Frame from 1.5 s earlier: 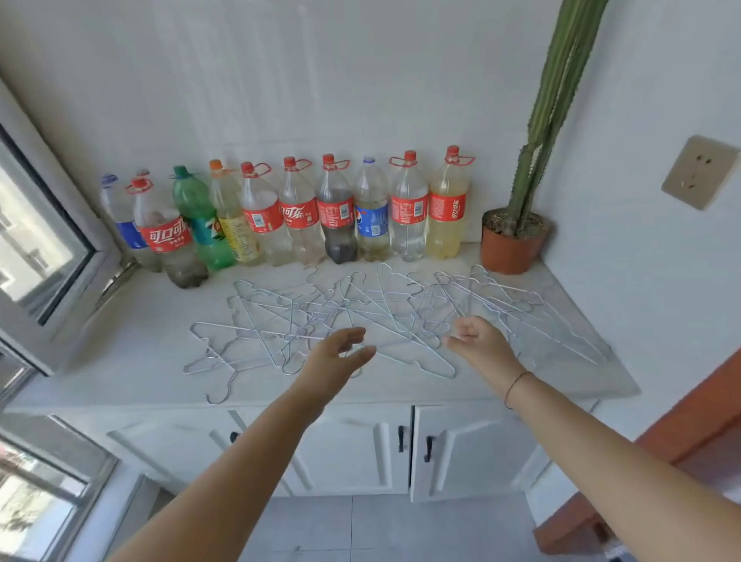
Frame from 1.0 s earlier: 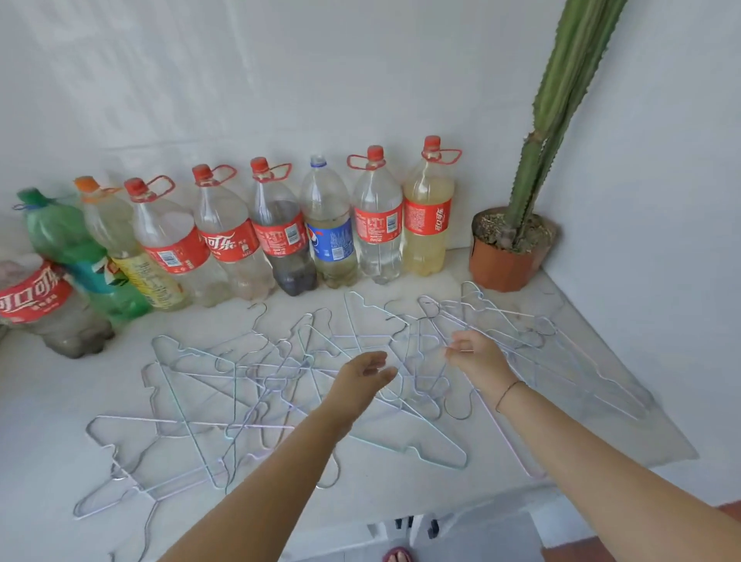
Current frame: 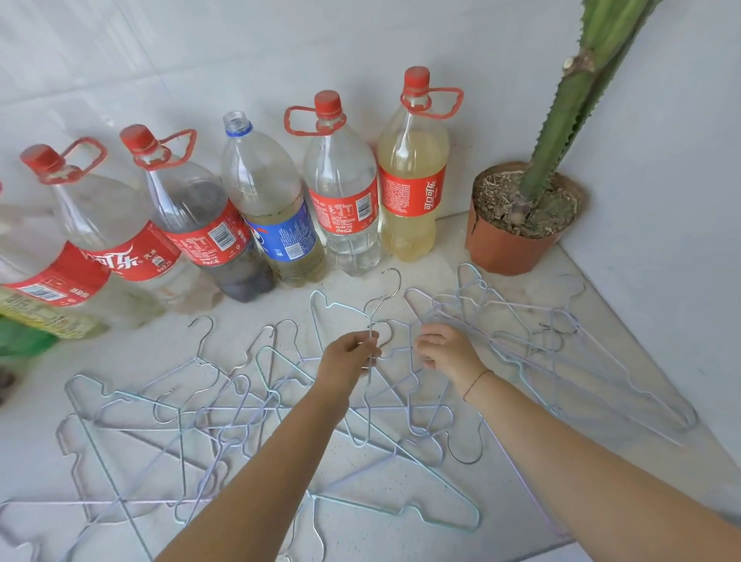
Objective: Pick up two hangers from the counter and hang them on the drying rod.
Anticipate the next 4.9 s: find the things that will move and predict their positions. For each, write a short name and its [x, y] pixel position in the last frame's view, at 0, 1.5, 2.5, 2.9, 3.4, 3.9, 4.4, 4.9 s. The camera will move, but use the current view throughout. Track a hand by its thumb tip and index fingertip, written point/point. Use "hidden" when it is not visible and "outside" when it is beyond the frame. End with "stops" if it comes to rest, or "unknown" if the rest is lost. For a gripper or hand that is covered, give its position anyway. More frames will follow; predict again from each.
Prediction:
pale blue wire hanger: [368, 373] outside hidden hidden hidden hidden hidden hidden
light blue wire hanger: [417, 373] outside hidden hidden hidden hidden hidden hidden
left hand: [372, 339]/[378, 337] outside unknown
right hand: [418, 347]/[418, 333] outside unknown

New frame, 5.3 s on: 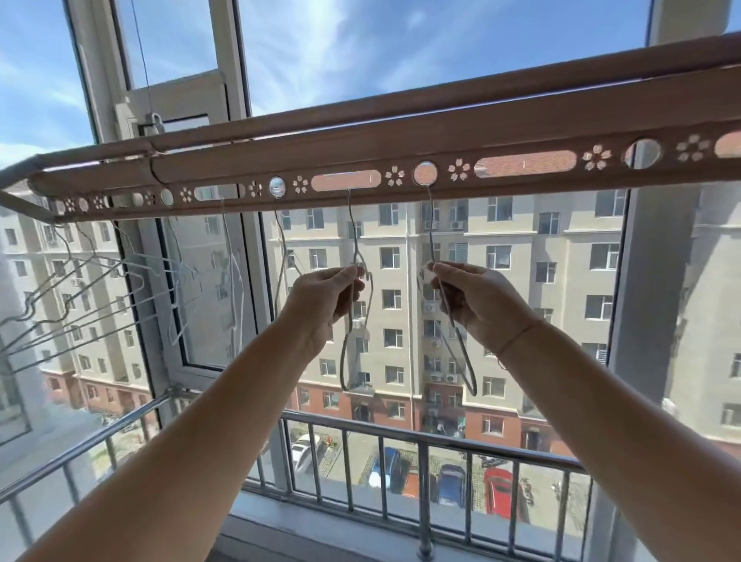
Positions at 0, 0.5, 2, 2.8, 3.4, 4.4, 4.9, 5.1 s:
pale blue wire hanger: [355, 304] [375, 303] hidden hidden hidden hidden hidden hidden
left hand: [352, 270]/[365, 273] [341, 358]/[347, 360] unknown
right hand: [435, 267]/[426, 267] [482, 368]/[481, 358] unknown

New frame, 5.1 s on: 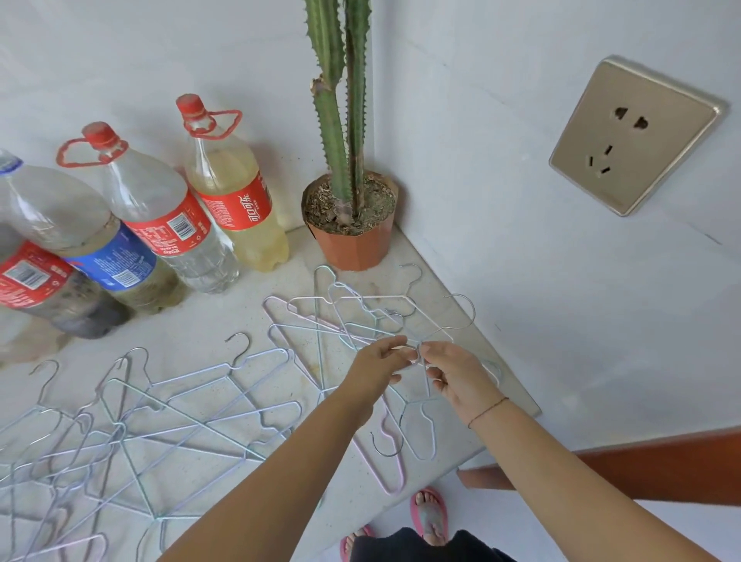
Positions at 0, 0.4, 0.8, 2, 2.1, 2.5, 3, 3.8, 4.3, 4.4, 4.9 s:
pale blue-gray wire hanger: [408, 382] [401, 385] [290, 386] [156, 442] [159, 454] [171, 519] [191, 519] [268, 408] [272, 406] [278, 406] [185, 554]
pale pinkish-white wire hanger: [403, 321] [403, 321] [403, 321] [395, 335] [391, 334] [381, 332] [385, 336] [390, 341] [388, 332] [388, 331] [312, 389]
left hand: [414, 351]/[410, 339] [407, 350]/[414, 347] [287, 339]/[297, 334] [128, 399]/[139, 400] [128, 412]/[135, 416] [138, 476]/[141, 487] [157, 490]/[165, 496] [279, 381]/[283, 378] [264, 384]/[282, 375] [258, 385]/[275, 375] [151, 532]/[151, 509]
right hand: [421, 351]/[417, 349] [407, 351]/[400, 352] [361, 378]/[351, 376] [322, 336]/[319, 340] [326, 337]/[323, 342] [344, 339]/[336, 340] [336, 355]/[329, 365] [345, 338]/[337, 339] [380, 313]/[370, 310] [374, 316]/[365, 311] [273, 405]/[254, 394]

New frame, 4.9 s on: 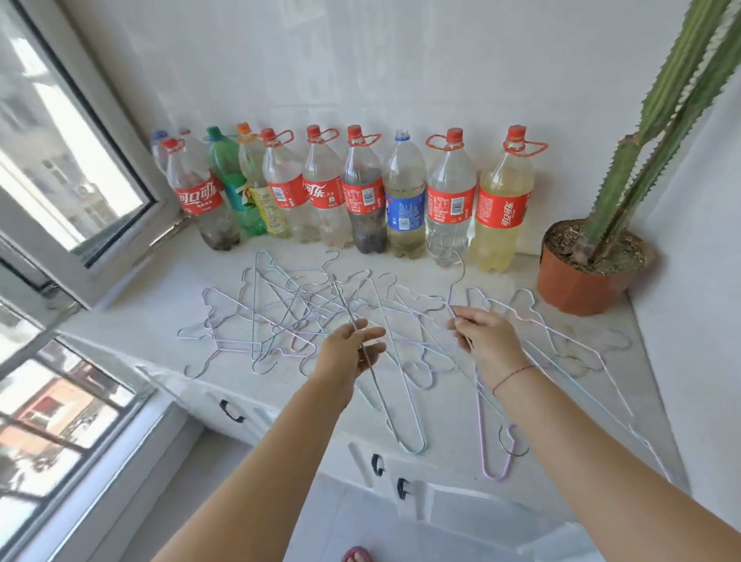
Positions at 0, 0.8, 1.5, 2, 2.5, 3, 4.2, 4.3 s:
pale blue-gray wire hanger: [368, 359] outside hidden hidden hidden hidden hidden hidden
pale pinkish-white wire hanger: [472, 353] outside hidden hidden hidden hidden hidden hidden
left hand: [364, 333]/[370, 323] outside unknown
right hand: [457, 324]/[449, 311] outside unknown

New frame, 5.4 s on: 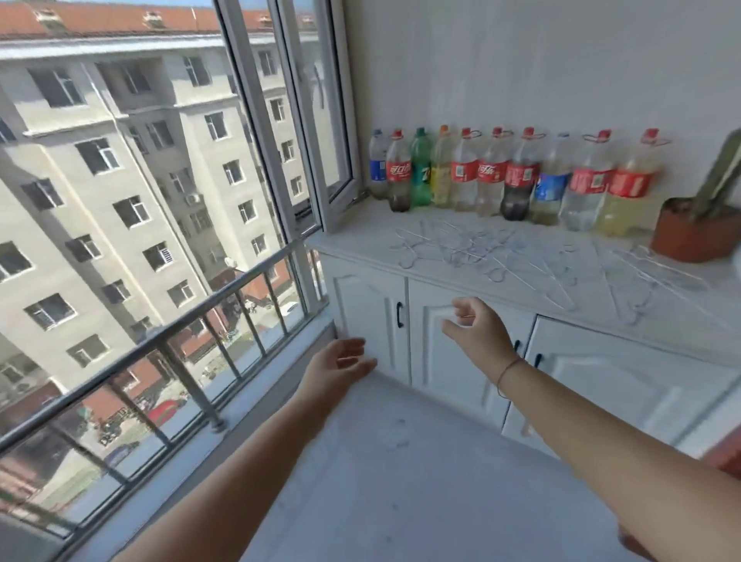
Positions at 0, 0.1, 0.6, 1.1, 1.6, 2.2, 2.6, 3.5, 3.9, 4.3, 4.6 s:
pale lavender wire hanger: hidden hidden hidden [438, 247] [438, 247] [439, 232] [435, 234] [451, 235] [452, 238] [456, 249] [439, 244]
mint green wire hanger: hidden hidden hidden [530, 265] [530, 265] [530, 265] [530, 265] [534, 264] [551, 259] [542, 245] [520, 228]
left hand: [374, 360]/[367, 342] [384, 336]/[379, 322] [426, 267]/[425, 263] [468, 244]/[466, 242] [454, 254]/[450, 256] [438, 240]/[436, 237] [438, 223]/[439, 224] [453, 215]/[456, 215] [455, 218]/[459, 218] [458, 225]/[461, 226] [441, 220]/[445, 221]
right hand: [441, 322]/[449, 305] [452, 310]/[458, 299] [508, 274]/[509, 273] [523, 251]/[520, 250] [483, 256]/[482, 255] [462, 226]/[462, 226] [484, 220]/[481, 220] [508, 268]/[510, 265] [533, 262]/[529, 264] [537, 238]/[535, 242] [518, 214]/[517, 217]

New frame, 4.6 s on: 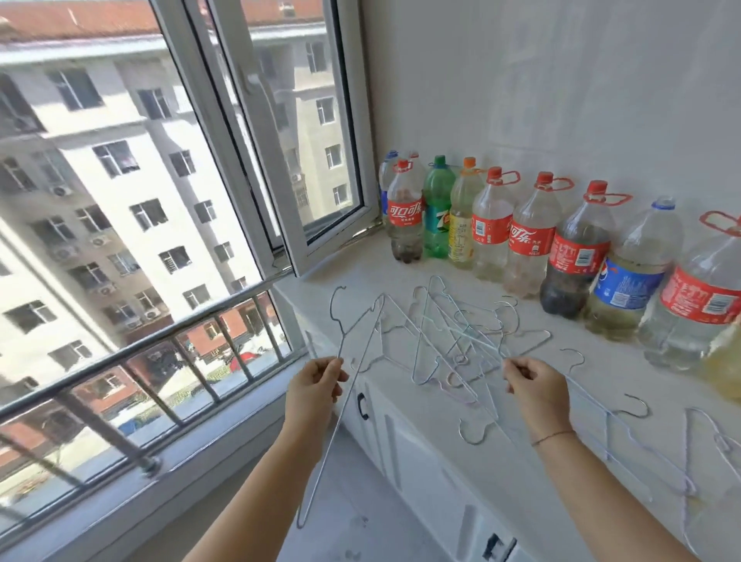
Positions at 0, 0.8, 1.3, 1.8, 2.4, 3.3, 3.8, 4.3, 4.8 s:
pale lavender wire hanger: [342, 388] outside hidden hidden hidden hidden hidden hidden hidden
mint green wire hanger: [509, 382] outside hidden hidden hidden hidden hidden hidden hidden
left hand: [336, 360]/[344, 364] outside unknown
right hand: [504, 362]/[500, 367] outside unknown

